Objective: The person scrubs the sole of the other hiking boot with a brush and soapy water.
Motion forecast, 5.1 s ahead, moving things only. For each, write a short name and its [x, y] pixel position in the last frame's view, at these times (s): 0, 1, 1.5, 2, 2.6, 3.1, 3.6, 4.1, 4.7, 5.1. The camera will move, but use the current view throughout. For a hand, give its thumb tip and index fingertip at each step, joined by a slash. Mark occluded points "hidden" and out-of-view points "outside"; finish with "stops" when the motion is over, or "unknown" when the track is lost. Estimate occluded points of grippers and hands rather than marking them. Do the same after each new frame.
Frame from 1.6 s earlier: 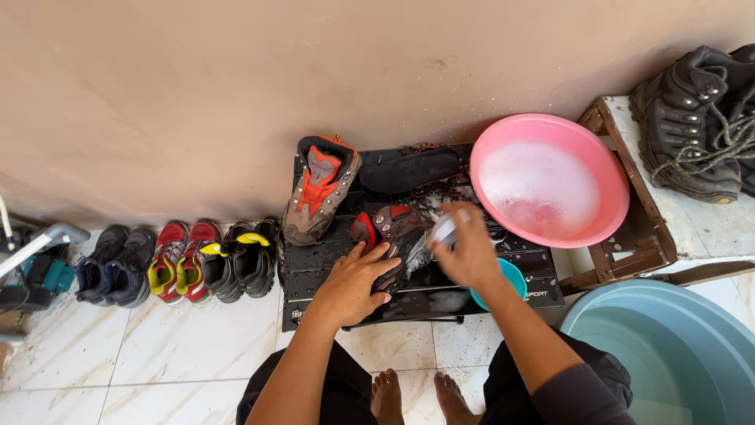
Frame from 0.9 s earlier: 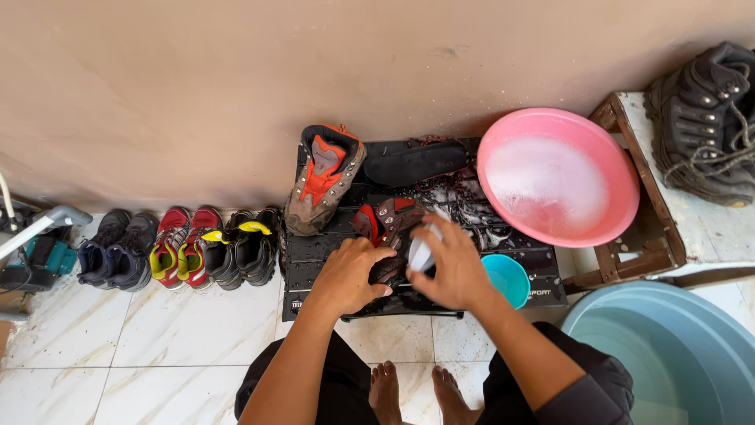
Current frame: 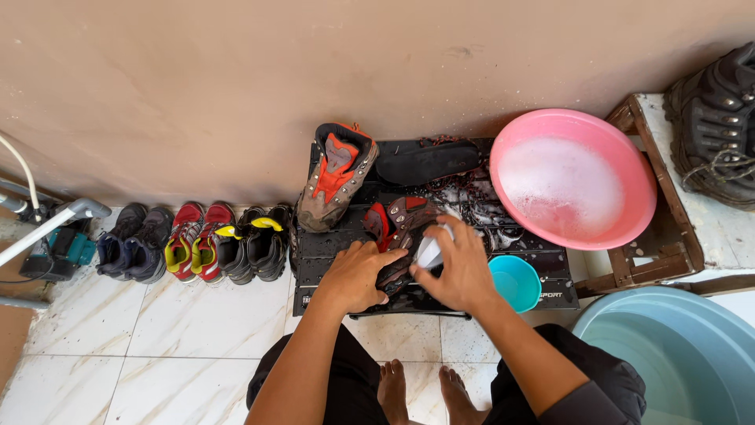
white scrubbing brush: [432, 248] [444, 236] [432, 248] [470, 217] [464, 220] [428, 255] [426, 254] [458, 223] [451, 229] [421, 261]
left hand: [388, 299]/[402, 249] [394, 295]/[402, 250] [393, 295]/[403, 250] [391, 296]/[391, 252] [391, 294]/[376, 265] stops
right hand: [421, 257]/[434, 225] [433, 258]/[436, 222] [427, 255]/[434, 223] [444, 236]/[456, 202] [434, 237]/[451, 210] [416, 271]/[422, 236] [416, 265]/[424, 234] [436, 242]/[449, 213] [430, 248]/[443, 220] [411, 273]/[415, 242]

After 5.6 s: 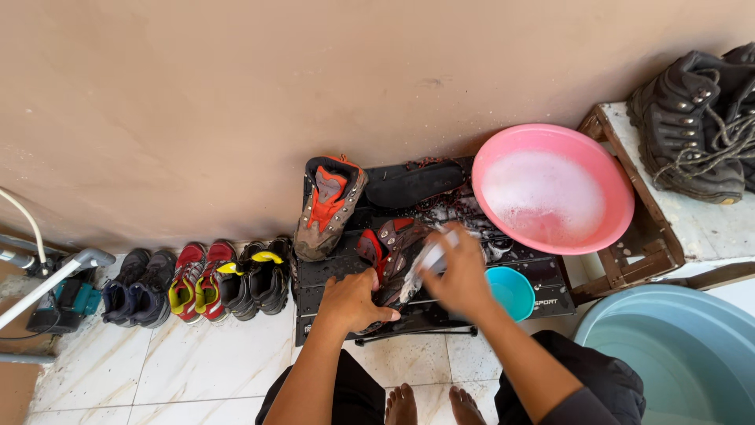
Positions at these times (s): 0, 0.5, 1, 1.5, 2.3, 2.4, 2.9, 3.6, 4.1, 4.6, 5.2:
white scrubbing brush: [434, 253] [440, 247] [418, 275] [413, 274] [444, 242] [416, 278] [443, 245] [418, 275] [440, 245] [444, 243] [421, 273]
left hand: [393, 317]/[375, 295] [394, 317]/[375, 296] [393, 317]/[373, 295] [394, 317]/[373, 296] [397, 315]/[376, 294] [395, 316]/[376, 288] [395, 319]/[396, 263] stops
right hand: [419, 274]/[425, 244] [420, 271]/[425, 244] [407, 291]/[413, 264] [407, 285]/[409, 260] [425, 263]/[433, 236] [408, 287]/[410, 258] [426, 265]/[432, 233] [411, 286]/[411, 253] [426, 270]/[425, 238] [430, 269]/[426, 245] [419, 287]/[412, 256]

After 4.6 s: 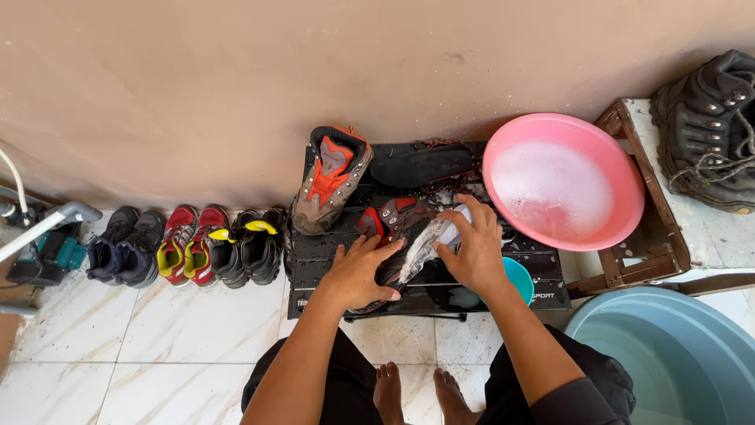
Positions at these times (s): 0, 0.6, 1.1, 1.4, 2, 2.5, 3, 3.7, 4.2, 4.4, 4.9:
white scrubbing brush: [452, 228] [425, 255] [420, 258] [434, 248] [435, 240] [417, 259] [436, 242] [452, 237] [447, 242] [432, 245] [421, 259]
left hand: [397, 299]/[401, 241] [397, 297]/[403, 246] [396, 296]/[402, 248] [391, 296]/[404, 250] [383, 280]/[384, 253] [387, 287]/[386, 242] [390, 282]/[392, 235] [389, 281]/[386, 233] [396, 284]/[380, 228] [406, 283]/[383, 225] [396, 282]/[384, 224]
right hand: [434, 253]/[433, 228] [422, 269]/[417, 238] [418, 269]/[418, 233] [423, 255]/[436, 214] [420, 259]/[439, 221] [414, 263]/[427, 220] [427, 256]/[444, 219] [430, 253]/[448, 222] [426, 252]/[445, 224] [419, 263]/[434, 229] [410, 269]/[427, 234]

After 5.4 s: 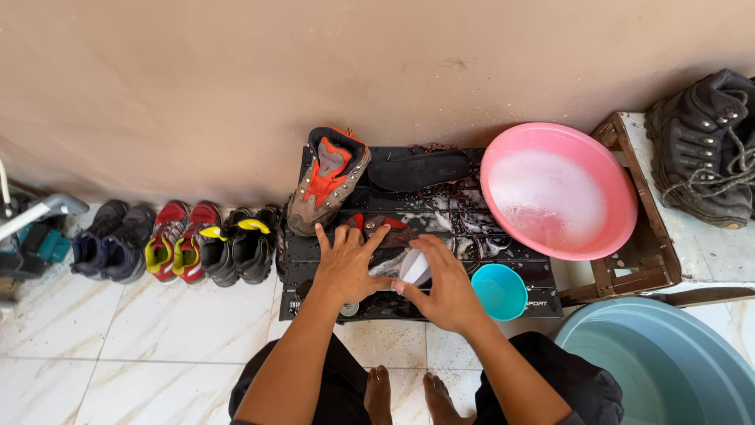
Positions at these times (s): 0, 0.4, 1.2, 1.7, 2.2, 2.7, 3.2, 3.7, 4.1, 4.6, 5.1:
white scrubbing brush: [414, 266] [446, 245] [440, 243] [414, 260] [425, 252] [435, 242] [433, 246] [445, 244] [436, 255] [426, 260] [430, 258]
right hand: [413, 272]/[425, 237] [424, 253]/[445, 225] [419, 253]/[438, 223] [405, 268]/[418, 231] [418, 259]/[433, 229] [420, 256]/[438, 227] [415, 256]/[436, 232] [422, 259]/[443, 238] [417, 271]/[439, 250] [409, 277]/[432, 257] [411, 283]/[431, 266]

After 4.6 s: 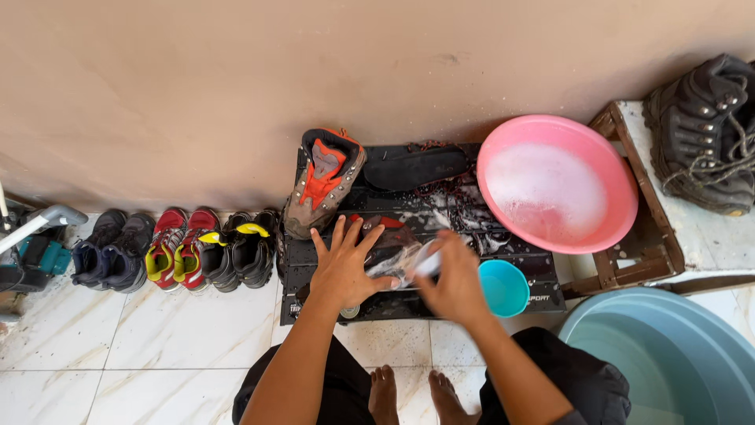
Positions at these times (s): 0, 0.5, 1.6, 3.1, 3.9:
white scrubbing brush: [425, 262] [429, 260] [427, 259] [442, 242] [446, 255]
right hand: [409, 280]/[431, 259] [410, 286]/[431, 268] [415, 275]/[435, 256] [421, 251]/[437, 231] [429, 261]/[446, 248]

